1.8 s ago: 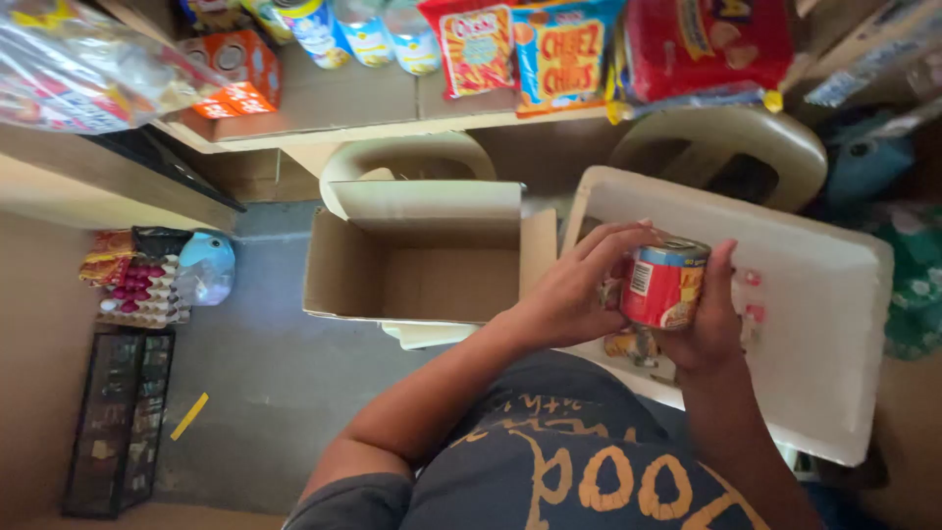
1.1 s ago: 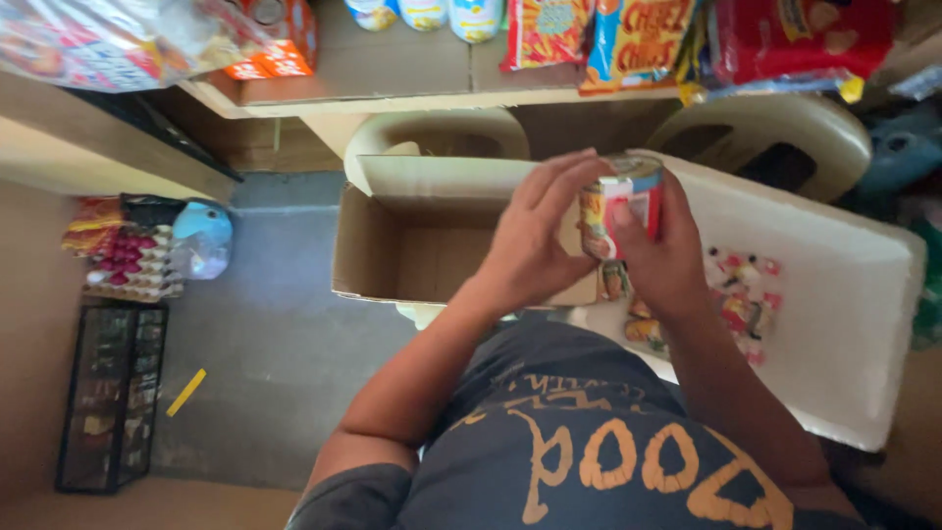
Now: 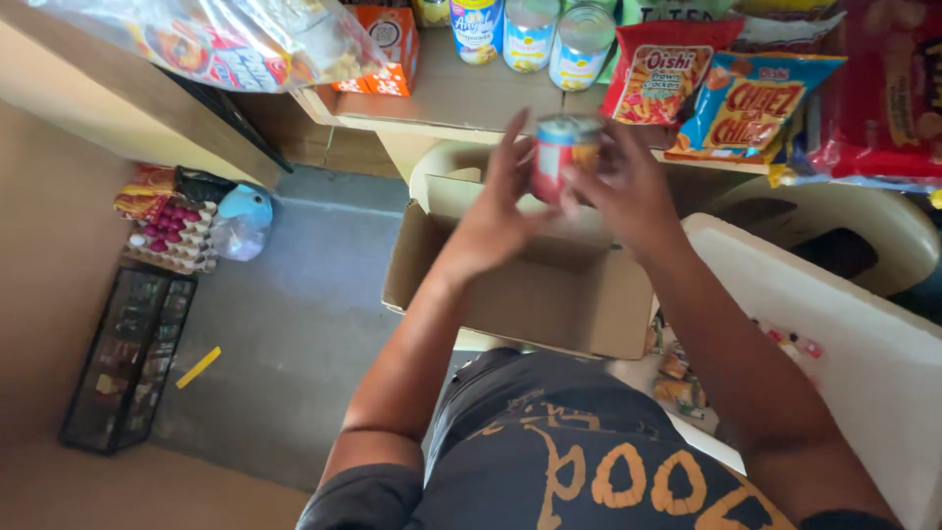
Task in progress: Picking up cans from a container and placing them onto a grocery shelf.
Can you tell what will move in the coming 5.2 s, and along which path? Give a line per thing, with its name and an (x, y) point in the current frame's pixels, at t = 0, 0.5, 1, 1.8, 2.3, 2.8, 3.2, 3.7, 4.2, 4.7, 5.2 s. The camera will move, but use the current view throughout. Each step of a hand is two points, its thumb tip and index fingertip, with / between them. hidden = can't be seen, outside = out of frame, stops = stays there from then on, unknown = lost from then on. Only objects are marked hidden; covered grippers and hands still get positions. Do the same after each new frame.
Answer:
red Lucky 7 can with blue band: (567, 159) (489, 112) (486, 102) (516, 92) hidden outside outside outside outside outside hidden
left hand: (564, 212)/(525, 115) (504, 137)/(462, 104) (482, 132)/(453, 87) (509, 170)/(481, 1) unknown
right hand: (570, 174)/(596, 119) (492, 142)/(499, 84) (470, 129)/(498, 70) (527, 155)/(515, 41) unknown

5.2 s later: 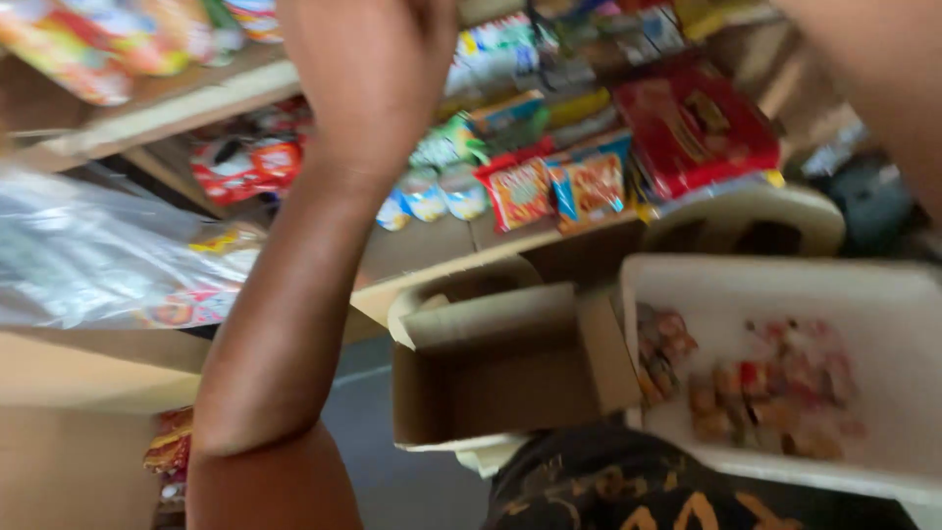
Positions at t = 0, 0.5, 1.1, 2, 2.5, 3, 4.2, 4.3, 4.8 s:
red Lucky 7 can with blue band: hidden (798, 346) (742, 378) (754, 297) (735, 310) (738, 342) (757, 346) stops

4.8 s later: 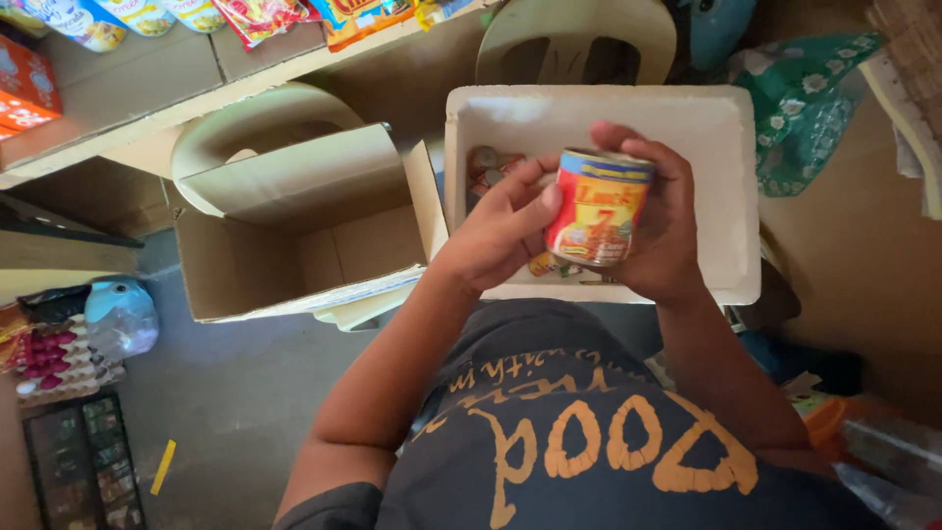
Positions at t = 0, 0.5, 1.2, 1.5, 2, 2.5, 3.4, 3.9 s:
red Lucky 7 can with blue band: (598, 209) (600, 211) (590, 207) (592, 205) (601, 204) (608, 205) (555, 210) (325, 139)
left hand: (551, 186)/(579, 163) (552, 191)/(580, 173) (592, 237)/(569, 158) (583, 241)/(562, 153) (568, 248)/(569, 153) (560, 246)/(570, 155) (495, 218)/(505, 154) (268, 196)/(213, 23)
right hand: (569, 263)/(628, 156) (571, 269)/(631, 169) (560, 265)/(630, 170) (562, 262)/(634, 162) (574, 265)/(639, 159) (578, 261)/(636, 155) (541, 281)/(571, 136) (419, 240)/outside

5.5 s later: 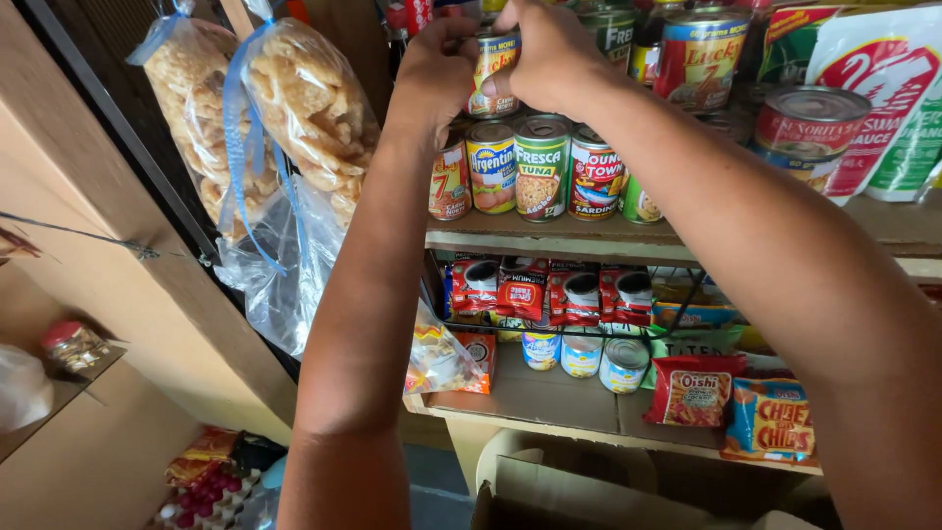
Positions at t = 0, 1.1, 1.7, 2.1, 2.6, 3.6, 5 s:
left hand: (476, 44)/(477, 26) (483, 42)/(465, 29) (584, 207)/(569, 205) (787, 429)/(797, 403) outside outside outside/(840, 496)

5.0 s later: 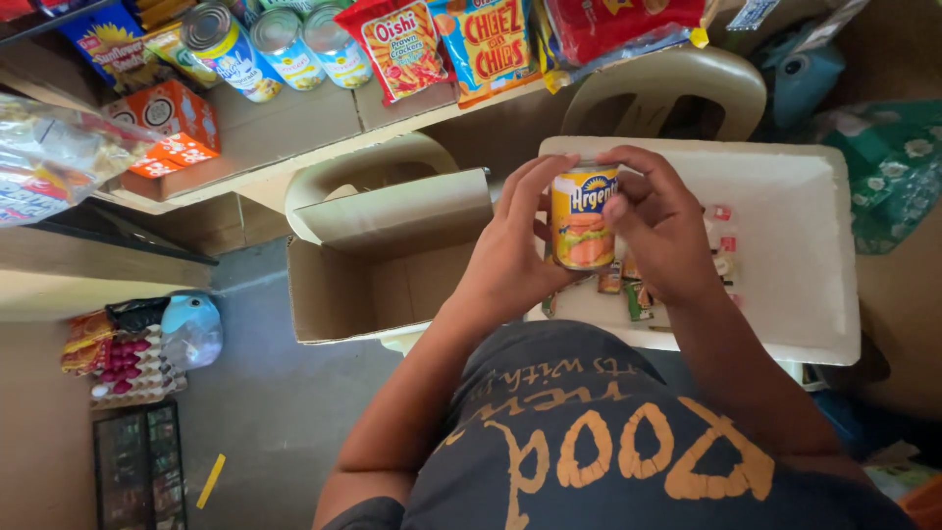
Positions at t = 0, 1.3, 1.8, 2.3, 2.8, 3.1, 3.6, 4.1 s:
yellow Argentina can: (584, 216) (565, 208) (563, 206) (577, 204) (580, 196) (569, 198) (561, 195) (544, 203)
left hand: (599, 267)/(570, 159) (558, 251)/(554, 167) (573, 256)/(542, 162) (565, 273)/(553, 174) (552, 244)/(551, 198) (539, 239)/(539, 197) (540, 248)/(531, 199) (547, 270)/(519, 189)
right hand: (604, 203)/(607, 156) (563, 255)/(594, 171) (569, 233)/(593, 152) (617, 192)/(604, 157) (638, 170)/(591, 163) (626, 167)/(573, 170) (609, 175)/(586, 160) (578, 196)/(577, 144)

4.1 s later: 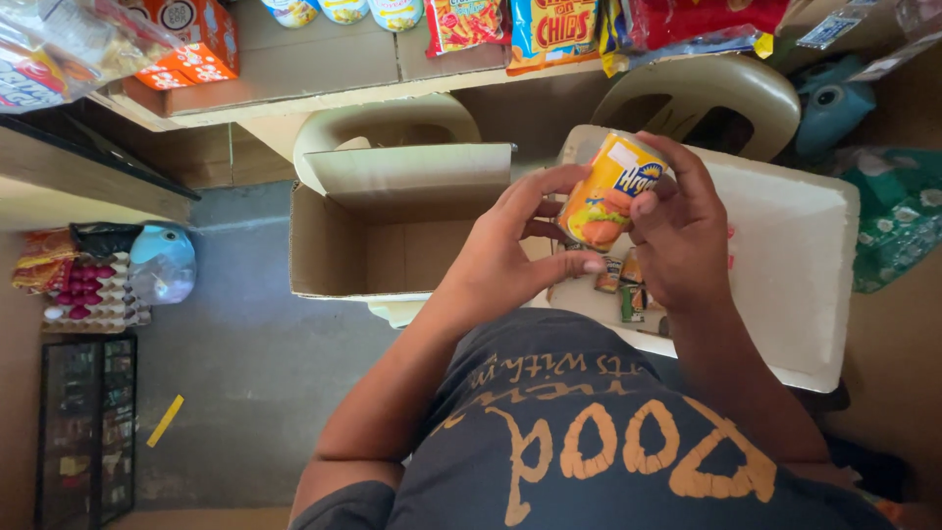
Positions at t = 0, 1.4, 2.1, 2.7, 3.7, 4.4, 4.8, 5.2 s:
yellow Argentina can: (611, 193) (533, 186) (368, 81) (318, 33) outside outside hidden hidden
left hand: (595, 262)/(584, 173) (549, 230)/(521, 153) (385, 125)/(349, 81) (352, 87)/(307, 52) (360, 68)/(324, 25) (568, 180)/(577, 150) (628, 235)/(637, 218) (620, 250)/(625, 237)
right hand: (640, 193)/(646, 139) (551, 211)/(573, 122) (380, 114)/(389, 52) (351, 81)/(345, 35) (368, 67)/(340, 35) (578, 179)/(575, 160) (644, 267)/(641, 258) (635, 278)/(640, 260)

